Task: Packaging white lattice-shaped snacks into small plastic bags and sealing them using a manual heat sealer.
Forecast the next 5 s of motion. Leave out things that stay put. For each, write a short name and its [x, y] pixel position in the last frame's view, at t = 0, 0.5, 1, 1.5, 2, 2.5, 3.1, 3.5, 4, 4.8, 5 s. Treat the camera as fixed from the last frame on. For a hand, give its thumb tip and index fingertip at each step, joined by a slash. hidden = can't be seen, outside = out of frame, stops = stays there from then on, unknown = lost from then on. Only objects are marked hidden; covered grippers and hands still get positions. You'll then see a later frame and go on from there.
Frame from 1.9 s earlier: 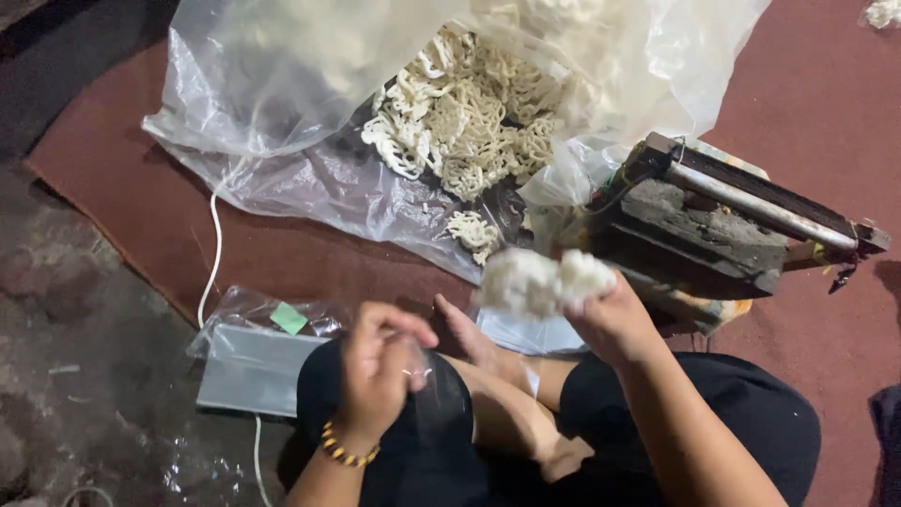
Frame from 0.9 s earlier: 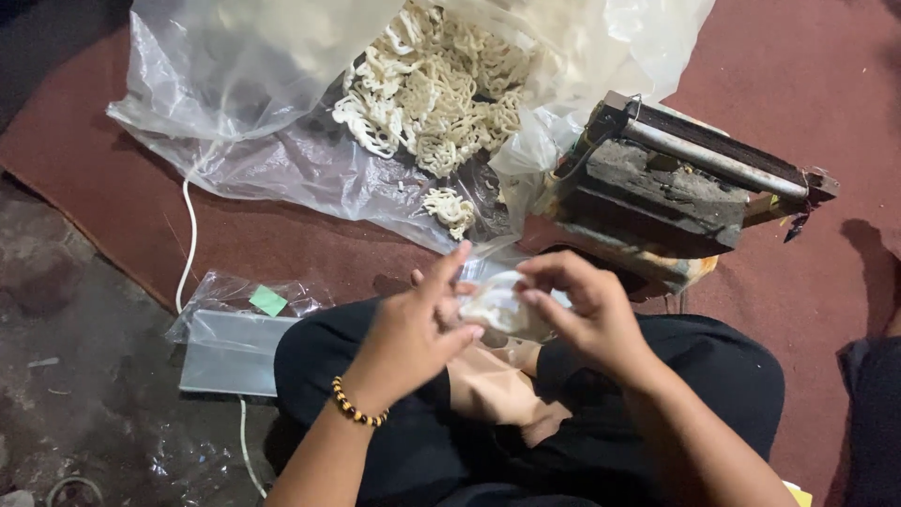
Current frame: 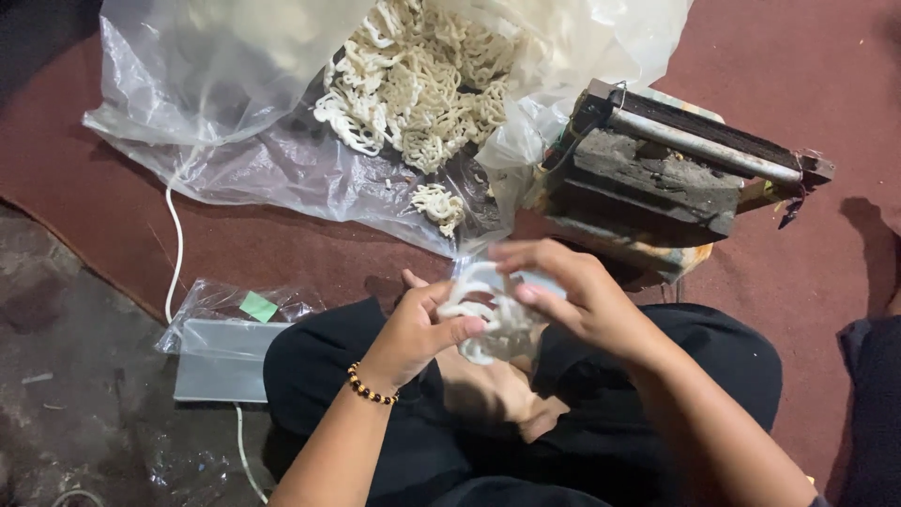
small clear plastic bag: [493, 317] [462, 304] [407, 316] [439, 359] [482, 452] [506, 413] [539, 388] [578, 353] [634, 295] [645, 232] [645, 232]
white lattice snack: [490, 321] [462, 317] [410, 304] [444, 366] [472, 489] [489, 450] [528, 417] [570, 364] [638, 299] [636, 250] [636, 251]
white lattice snack: hidden hidden [427, 147] [466, 270] [493, 399] [514, 388] [543, 381] [573, 351] [642, 288] [648, 221] [648, 221]
left hand: [485, 326]/[484, 306] [475, 342]/[441, 257] [380, 292]/[386, 249] [440, 324]/[437, 275] [458, 446]/[494, 389] [504, 403]/[513, 354] [515, 365]/[534, 332] [519, 328]/[515, 324] [596, 284]/[604, 281] [620, 160]/[622, 167] [621, 164]/[623, 169]
right hand: [509, 302]/[503, 275] [468, 274]/[464, 266] [445, 174]/[444, 170] [492, 242]/[475, 244] [549, 369]/[493, 369] [547, 390]/[548, 381] [603, 353]/[592, 350] [642, 340]/[656, 344] [689, 312]/[682, 305] [722, 190]/[719, 195] [725, 193]/[721, 195]

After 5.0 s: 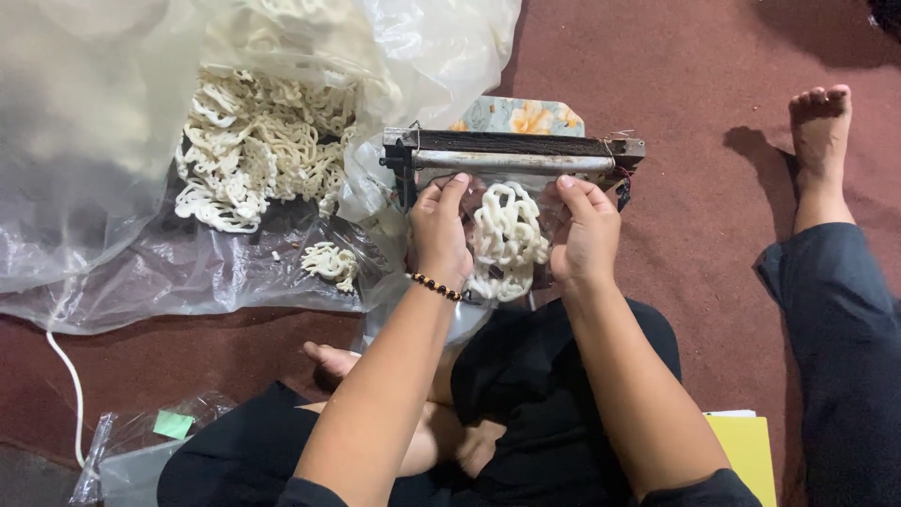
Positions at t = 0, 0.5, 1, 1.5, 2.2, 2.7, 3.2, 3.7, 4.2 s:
small clear plastic bag: [507, 237] [495, 371] [401, 435] hidden hidden hidden hidden hidden hidden
white lattice snack: [504, 256] [491, 386] [421, 450] hidden hidden hidden hidden hidden hidden
white lattice snack: [507, 225] [495, 364] [417, 426] hidden hidden hidden hidden hidden hidden
small clear plastic bag: hidden hidden hidden hidden [363, 382] [277, 357] [283, 346] [266, 348] [328, 370]
white lattice snack: hidden hidden hidden hidden hidden hidden [325, 201] [312, 210] [342, 284]
left hand: [461, 180]/[465, 183] [457, 341]/[466, 330] [405, 443]/[386, 406] [424, 442]/[412, 388] [325, 402]/[331, 384] [257, 353]/[267, 342] [252, 356]/[253, 348] [215, 345]/[216, 338] [309, 406]/[327, 365]
right hand: [569, 180]/[568, 182] [517, 318]/[512, 316] [471, 469]/[457, 408] [758, 206]/[751, 108] [406, 355]/[408, 360] [321, 183]/[331, 164] [312, 218]/[327, 192] [338, 225]/[333, 218] [373, 307]/[348, 275]

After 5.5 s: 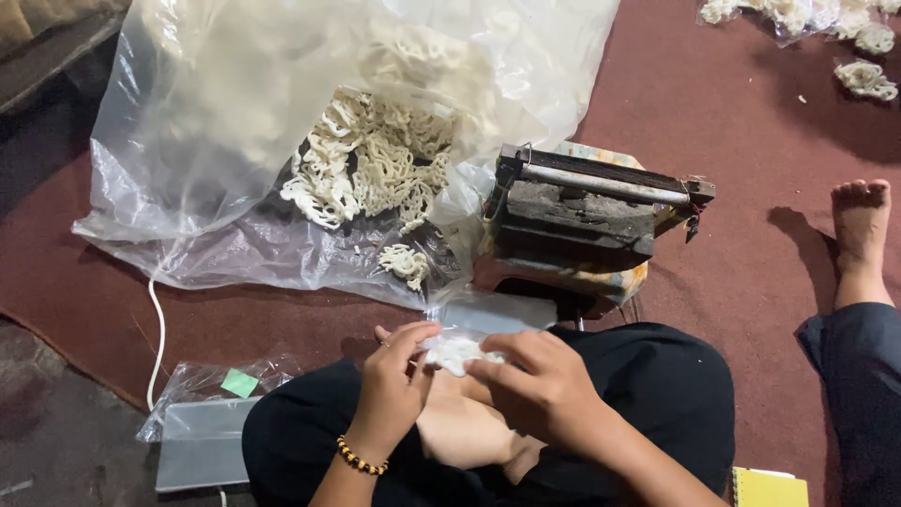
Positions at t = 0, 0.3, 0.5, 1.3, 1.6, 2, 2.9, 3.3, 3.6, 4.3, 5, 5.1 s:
small clear plastic bag: [450, 359] [452, 358] [449, 353] [350, 282] [352, 275] [367, 289] [473, 371] [478, 392] [490, 393] [499, 424] [515, 431] [515, 445]
white lattice snack: [458, 352] [458, 361] [449, 350] [351, 279] [354, 275] [368, 284] [474, 375] [475, 400] [481, 400] [497, 426] [514, 456] [515, 460]
white lattice snack: hidden hidden hidden hidden hidden [410, 166] [494, 283] [503, 309] [568, 258] [528, 412] [508, 410] [514, 430]
left hand: [426, 365]/[439, 332] [461, 380]/[467, 340] [442, 378]/[450, 326] [350, 306]/[357, 296] [348, 293]/[355, 277] [365, 298]/[361, 274] [445, 390]/[456, 350] [450, 419]/[463, 366] [465, 413]/[464, 372] [488, 436]/[487, 394] [510, 414]/[516, 382] [516, 408]/[529, 382]
right hand: [487, 380]/[474, 363] [474, 380]/[462, 346] [451, 389]/[447, 346] [420, 210]/[417, 184] [441, 167]/[466, 150] [410, 185]/[408, 167] [510, 314]/[517, 241] [519, 335]/[521, 260] [562, 293]/[626, 214] [556, 433]/[566, 404] [537, 405]/[539, 400] [536, 400]/[537, 400]

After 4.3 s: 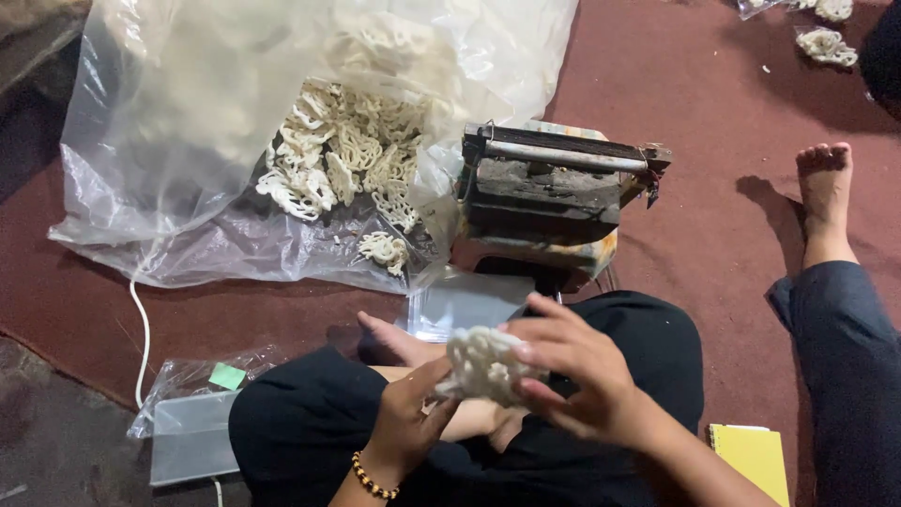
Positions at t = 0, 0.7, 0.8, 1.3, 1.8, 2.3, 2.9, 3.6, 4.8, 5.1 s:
small clear plastic bag: [472, 387] [488, 394] [487, 406] [489, 369] [490, 300] [515, 268] [549, 241] [543, 215] [427, 391] [511, 304]
white lattice snack: [471, 391] [488, 417] [487, 420] [489, 383] [487, 313] [515, 277] [547, 254] [541, 236] [445, 402] [519, 321]
white lattice snack: [489, 366] [481, 375] [486, 392] [487, 358] [487, 303] [515, 269] [548, 239] [542, 212] [443, 386] [511, 300]
left hand: [462, 399]/[459, 361] [484, 379]/[490, 350] [488, 372]/[501, 348] [458, 336]/[485, 315] [440, 299]/[451, 302] [461, 267]/[475, 237] [516, 199]/[519, 206] [507, 165]/[506, 170] [415, 378]/[426, 368] [377, 330]/[398, 297]
right hand: [518, 386]/[520, 354] [507, 367]/[508, 362] [505, 362]/[505, 361] [529, 323]/[516, 324] [542, 287]/[541, 297] [560, 277]/[560, 265] [605, 211]/[600, 205] [596, 172]/[595, 178] [476, 407]/[458, 361] [545, 289]/[538, 291]

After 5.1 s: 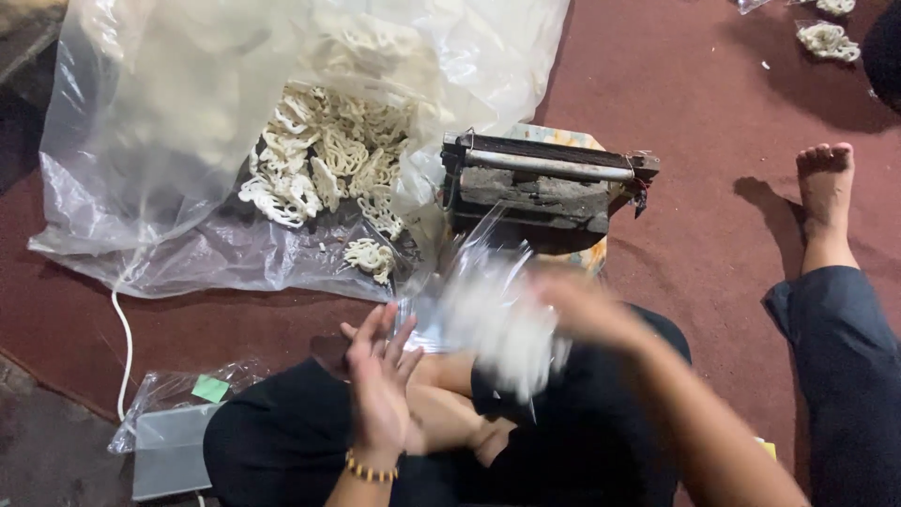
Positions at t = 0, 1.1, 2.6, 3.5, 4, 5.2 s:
small clear plastic bag: hidden [406, 309] [362, 305] [359, 319] [393, 339] [449, 383]
white lattice snack: hidden hidden [390, 163] [383, 258] [427, 308] [452, 377]
left hand: [356, 346]/[380, 310] [373, 322]/[374, 284] [347, 284]/[348, 268] [371, 311]/[384, 307] [412, 351]/[383, 292] [423, 381]/[441, 352]
right hand: [531, 302]/[524, 304] [456, 332]/[449, 321] [393, 177]/[399, 158] [410, 277]/[431, 244] [455, 332]/[458, 295] [471, 354]/[448, 328]

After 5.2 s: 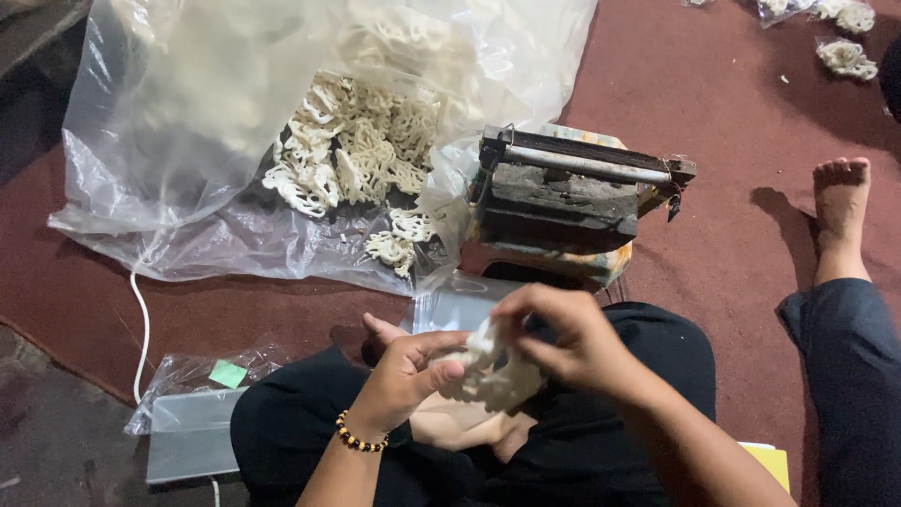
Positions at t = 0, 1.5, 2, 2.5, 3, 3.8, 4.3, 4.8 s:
small clear plastic bag: [486, 373] [481, 360] [470, 374] [467, 358] [458, 335] [463, 312] [459, 312] [321, 302]
white lattice snack: [496, 366] [490, 357] [473, 380] [461, 365] [444, 356] [464, 315] [449, 316] [336, 300]
left hand: [462, 370]/[476, 343] [481, 347]/[489, 308] [473, 369]/[484, 343] [449, 361]/[467, 323] [449, 348]/[461, 309] [440, 343]/[456, 299] [432, 340]/[446, 293] [314, 299]/[302, 267]
right hand: [514, 344]/[494, 316] [510, 308]/[504, 276] [492, 332]/[509, 335] [509, 287]/[483, 285] [501, 284]/[486, 297] [510, 295]/[515, 301] [487, 321]/[485, 313] [414, 385]/[415, 387]

